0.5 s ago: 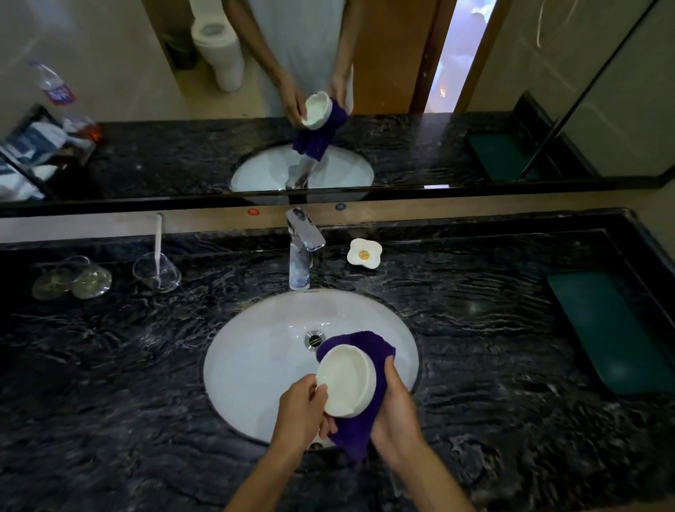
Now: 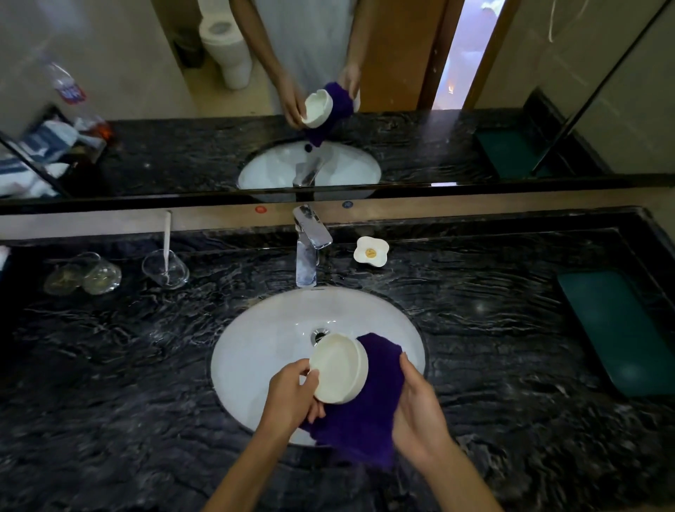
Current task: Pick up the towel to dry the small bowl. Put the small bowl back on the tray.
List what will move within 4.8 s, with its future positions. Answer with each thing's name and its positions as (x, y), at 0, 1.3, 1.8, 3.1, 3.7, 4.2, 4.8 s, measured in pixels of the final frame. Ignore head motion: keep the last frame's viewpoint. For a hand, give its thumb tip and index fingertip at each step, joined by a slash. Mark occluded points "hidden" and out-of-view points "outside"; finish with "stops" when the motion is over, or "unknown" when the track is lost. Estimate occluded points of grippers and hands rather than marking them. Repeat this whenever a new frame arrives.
small white bowl: (339, 368) (345, 378) (366, 374) (329, 360) (356, 377) (375, 382) (394, 370)
purple towel: (367, 399) (378, 387) (386, 400) (401, 384) (477, 328) (481, 332) (481, 332)
left hand: (311, 370)/(320, 377) (315, 366)/(337, 365) (342, 362)/(336, 372) (315, 369)/(306, 341) (344, 387)/(334, 361) (363, 392)/(349, 366) (381, 381)/(364, 351)
right hand: (398, 356)/(364, 355) (371, 345)/(351, 355) (395, 347)/(381, 349) (437, 360)/(414, 353) (464, 364)/(447, 337) (472, 379)/(459, 351) (419, 355)/(404, 337)

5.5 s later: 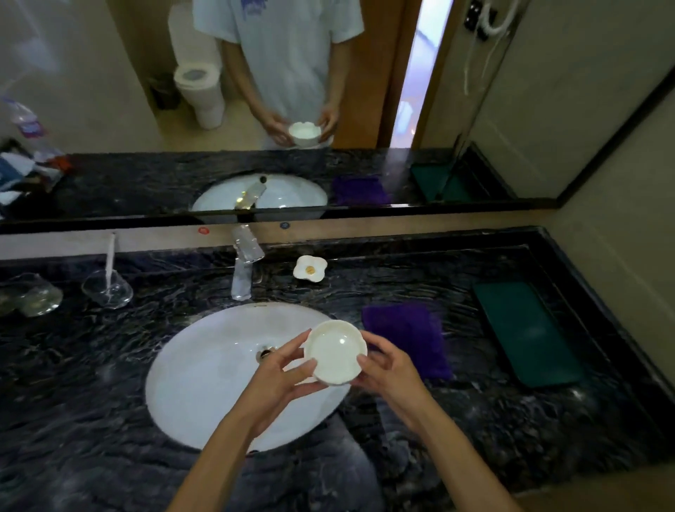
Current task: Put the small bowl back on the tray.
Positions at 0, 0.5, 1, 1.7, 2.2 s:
small white bowl: (335, 352) (438, 355) (519, 344) (563, 322) (537, 319)
left hand: (318, 362)/(318, 332) (427, 387)/(423, 325) (505, 375)/(501, 315) (556, 347)/(543, 299) (533, 337)/(521, 299)
right hand: (352, 358)/(353, 335) (441, 400)/(454, 346) (523, 390)/(539, 336) (574, 352)/(580, 309) (544, 344)/(550, 310)

